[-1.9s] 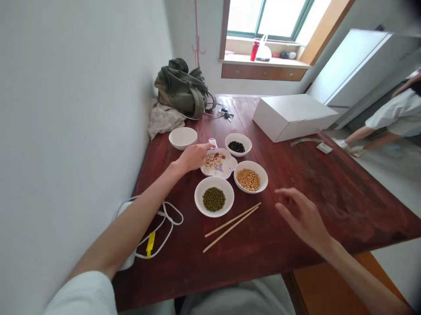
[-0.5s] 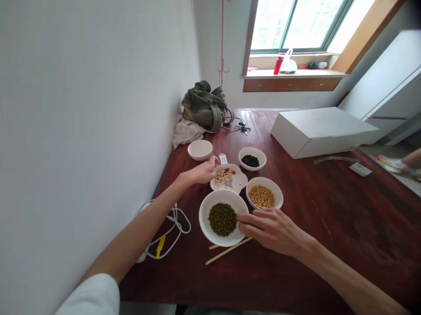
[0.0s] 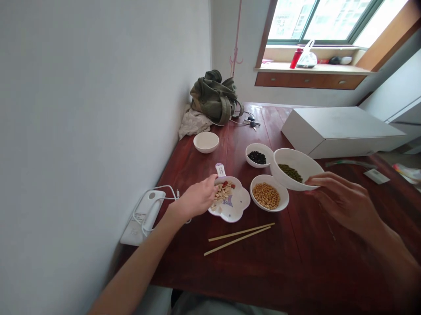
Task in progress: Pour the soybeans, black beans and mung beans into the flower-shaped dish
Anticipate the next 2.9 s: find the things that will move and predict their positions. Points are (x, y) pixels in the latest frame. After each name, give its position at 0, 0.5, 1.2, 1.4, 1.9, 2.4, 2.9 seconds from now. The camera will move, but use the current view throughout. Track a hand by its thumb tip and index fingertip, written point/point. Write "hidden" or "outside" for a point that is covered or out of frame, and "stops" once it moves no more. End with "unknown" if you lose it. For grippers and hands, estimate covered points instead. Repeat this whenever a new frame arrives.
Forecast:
flower-shaped dish: (228, 198) (231, 198) (231, 199) (231, 199) (232, 203) (234, 204) (225, 209)
white mung bean bowl: (296, 170) (319, 184) (314, 189) stops
white soybean bowl: (269, 193) (269, 193) (269, 193) (269, 193) (272, 195) (257, 199) (239, 203)
left hand: (218, 186)/(219, 178) (225, 207)/(223, 174) (217, 201)/(226, 173) (217, 207)/(226, 175) (221, 210)/(227, 179) (222, 189)/(228, 178) (221, 187)/(227, 177)
right hand: (311, 189)/(307, 186) (323, 201)/(322, 200) (320, 211)/(327, 203) (298, 215)/(300, 201) (282, 197)/(281, 199) unknown

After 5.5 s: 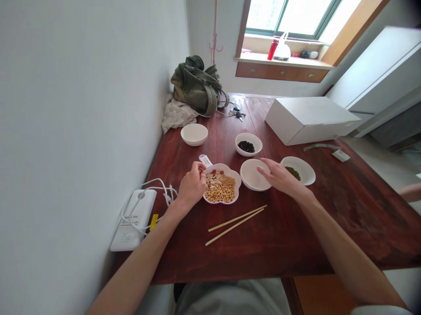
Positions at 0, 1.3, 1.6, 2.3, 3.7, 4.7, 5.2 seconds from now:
white black bean bowl: (249, 145) (251, 144) (249, 153) (236, 162) (236, 150) (247, 144) (247, 144)
right hand: (257, 168)/(257, 161) (257, 143)/(254, 144) (254, 144)/(249, 144) (241, 152)/(234, 147) (249, 147)/(242, 136) (274, 145)/(272, 143) (298, 170)/(296, 169)

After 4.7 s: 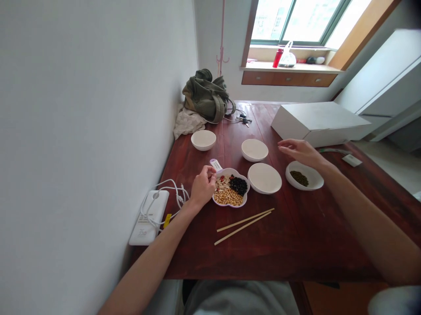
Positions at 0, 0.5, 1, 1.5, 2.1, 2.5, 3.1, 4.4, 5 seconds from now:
white mung bean bowl: (304, 177) (303, 177) (295, 162) (241, 161) (237, 166) (237, 166) (236, 163) (315, 178) (320, 178)
left hand: (215, 176)/(215, 172) (217, 175)/(218, 173) (218, 177)/(221, 176) (216, 178)/(219, 177) (215, 180)/(218, 179) (216, 180)/(218, 180) (217, 180)/(218, 180) (218, 180)/(220, 177) (219, 173)/(218, 175)
right hand: (280, 149)/(278, 147) (305, 173)/(303, 173) (300, 148)/(291, 152) (244, 146)/(240, 146) (238, 155)/(235, 149) (239, 159)/(237, 150) (239, 166)/(237, 154) (318, 168)/(317, 169) (257, 229)/(254, 222)

